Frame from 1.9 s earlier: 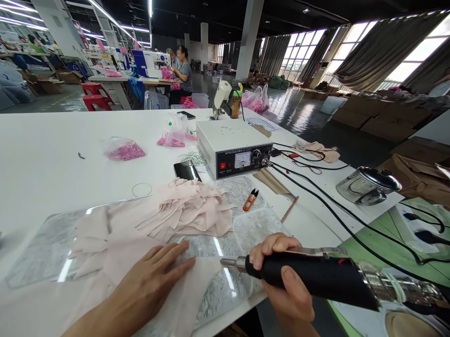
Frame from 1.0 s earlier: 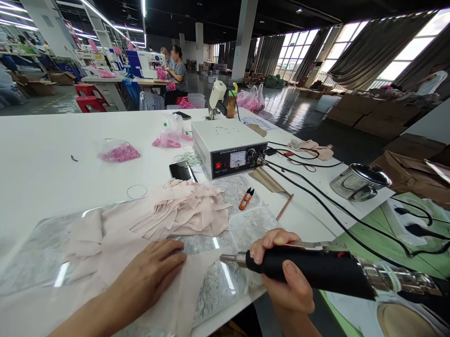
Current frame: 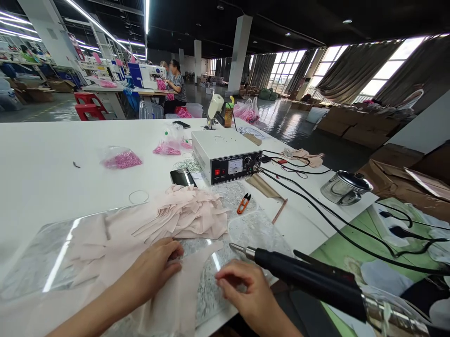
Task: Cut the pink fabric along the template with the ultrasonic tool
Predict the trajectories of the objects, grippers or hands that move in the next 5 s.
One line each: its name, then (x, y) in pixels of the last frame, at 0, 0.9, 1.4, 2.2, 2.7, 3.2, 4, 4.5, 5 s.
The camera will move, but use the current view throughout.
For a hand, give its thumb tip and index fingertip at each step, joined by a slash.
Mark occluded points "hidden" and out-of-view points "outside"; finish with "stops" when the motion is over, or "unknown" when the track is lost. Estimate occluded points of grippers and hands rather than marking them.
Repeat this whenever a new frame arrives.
pale pink fabric piece: (174, 295) (165, 302) (161, 305) (158, 312) (154, 316) stops
left hand: (174, 264)/(177, 264) (177, 267)/(178, 273) (175, 266)/(177, 272) (177, 270)/(175, 277) (173, 275)/(177, 280) (177, 271)/(177, 277) (182, 273)/(169, 280) stops
right hand: (220, 281)/(215, 286) (186, 266)/(183, 268) (185, 267)/(182, 270) (187, 270)/(182, 278) (185, 270)/(182, 278) (185, 271)/(180, 278) (189, 277)/(181, 285) stops

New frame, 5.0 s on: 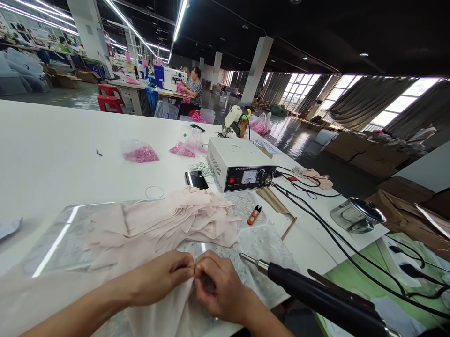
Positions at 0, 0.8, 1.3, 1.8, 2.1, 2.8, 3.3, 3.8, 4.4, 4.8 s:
black-handled ultrasonic cutting tool: (328, 300) (328, 300) (328, 300) (328, 300) (328, 300) (328, 300) (328, 300) (328, 300) (328, 300) (322, 292)
pale pink fabric piece: (169, 309) (176, 311) (180, 307) (189, 306) (184, 305) (196, 294) (199, 289) (193, 292) (182, 297) (179, 296)
left hand: (200, 272)/(183, 279) (198, 280)/(186, 285) (200, 275)/(186, 291) (205, 271)/(198, 286) (196, 270)/(197, 273) (187, 274)/(205, 273) (179, 273)/(206, 273) (205, 261)/(204, 268) (199, 264)/(217, 265) (198, 268)/(217, 265)
right hand: (201, 280)/(198, 285) (202, 281)/(199, 265) (204, 292)/(207, 280) (207, 271)/(208, 272) (216, 269)/(215, 266) (228, 274)/(223, 270) (228, 277)/(222, 265) (229, 278)/(222, 264) (232, 278)/(224, 266) unknown

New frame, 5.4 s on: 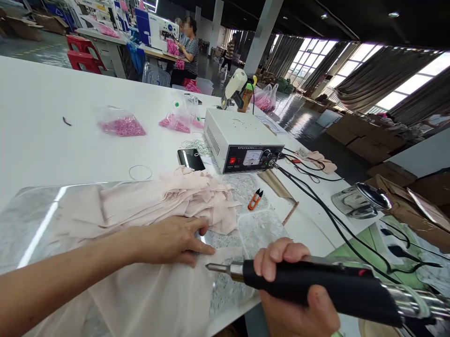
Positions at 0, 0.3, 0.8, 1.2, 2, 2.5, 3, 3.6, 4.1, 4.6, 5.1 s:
black-handled ultrasonic cutting tool: (337, 289) (316, 277) (309, 275) (310, 277) (310, 274) (309, 276) (325, 278) (349, 298) (341, 304) (400, 327) outside
pale pink fabric piece: (171, 295) (170, 296) (171, 295) (171, 295) (171, 294) (171, 293) (171, 293) (171, 308) (156, 320) (180, 290) (178, 292)
left hand: (192, 264)/(213, 255) (191, 264)/(214, 256) (191, 263)/(214, 256) (191, 264)/(214, 256) (190, 262)/(214, 255) (190, 261)/(214, 256) (189, 261)/(213, 253) (176, 271)/(195, 272) (189, 302)/(206, 293) (217, 279)/(229, 276) (215, 284)/(225, 285)
right hand: (325, 289)/(294, 263) (290, 275)/(271, 255) (281, 270)/(264, 251) (281, 272)/(265, 253) (277, 265)/(261, 251) (270, 266)/(257, 255) (294, 266)/(278, 251) (309, 282)/(291, 261) (300, 282)/(286, 263) (376, 318)/(344, 287) outside/(336, 314)

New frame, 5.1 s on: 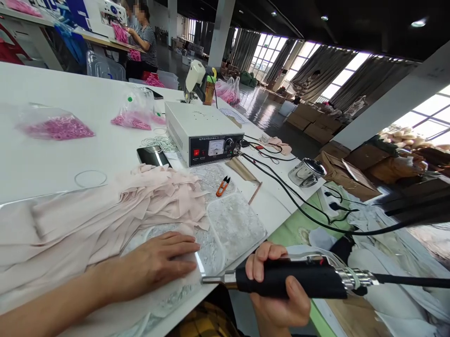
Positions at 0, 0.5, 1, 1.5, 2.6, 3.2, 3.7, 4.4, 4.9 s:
black-handled ultrasonic cutting tool: (302, 279) (304, 279) (305, 278) (307, 279) (311, 286) (312, 291) (314, 297) (320, 292) (317, 291)
pale pink fabric piece: (144, 290) (143, 287) (151, 278) (150, 279) (145, 283) (145, 284) (146, 284) (152, 278) (147, 280)
left hand: (184, 271)/(195, 270) (191, 277)/(205, 281) (183, 275)/(207, 279) (184, 276)/(203, 283) (185, 277)/(199, 284) (185, 278)/(199, 282) (185, 277)/(199, 284) (176, 270)/(201, 276) (169, 271)/(197, 275)
right hand: (293, 278)/(274, 261) (293, 279)/(274, 260) (294, 279)/(275, 261) (292, 279)/(273, 261) (291, 287)/(273, 267) (286, 290)/(271, 274) (282, 293)/(268, 277) (289, 289)/(272, 273) (289, 294)/(271, 273)

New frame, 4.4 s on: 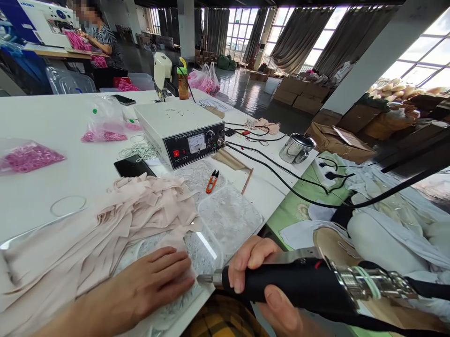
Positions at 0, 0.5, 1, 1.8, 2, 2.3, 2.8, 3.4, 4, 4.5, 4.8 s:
black-handled ultrasonic cutting tool: (304, 286) (301, 285) (294, 290) (298, 286) (299, 285) (291, 282) (287, 278) (275, 270) (290, 284) stops
pale pink fabric piece: (142, 300) (140, 302) (129, 314) (136, 305) (136, 305) (136, 305) (134, 305) (135, 302) (146, 304) (150, 296) (148, 298)
left hand: (167, 284)/(197, 283) (163, 286)/(194, 282) (168, 292)/(189, 281) (167, 287)/(193, 283) (166, 290)/(192, 283) (167, 290)/(192, 284) (168, 291)/(191, 285) (167, 287)/(189, 284) (163, 294)/(195, 288) (156, 279)/(190, 275) (156, 279)/(189, 276)

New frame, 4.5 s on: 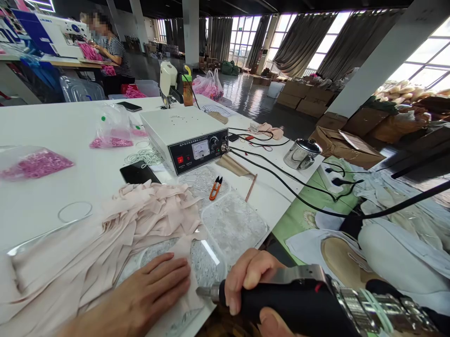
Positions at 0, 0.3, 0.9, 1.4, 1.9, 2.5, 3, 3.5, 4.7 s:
black-handled ultrasonic cutting tool: (302, 306) (299, 304) (282, 282) (306, 304) (297, 300) (295, 285) (282, 276) (281, 275) (300, 315)
pale pink fabric piece: (153, 309) (152, 311) (150, 314) (157, 317) (158, 308) (157, 310) (158, 308) (157, 312) (149, 321)
left hand: (160, 290)/(194, 286) (159, 290)/(193, 287) (162, 292)/(192, 289) (159, 299)/(197, 296) (166, 293)/(192, 288) (169, 292)/(192, 292) (168, 291)/(189, 290) (166, 299)/(192, 298) (188, 280)/(197, 258)
right hand: (263, 295)/(252, 289) (265, 300)/(251, 289) (245, 284)/(237, 266) (269, 290)/(252, 287) (259, 279)/(248, 282) (260, 288)/(247, 267) (246, 282)/(238, 262) (248, 282)/(240, 265) (268, 313)/(250, 297)

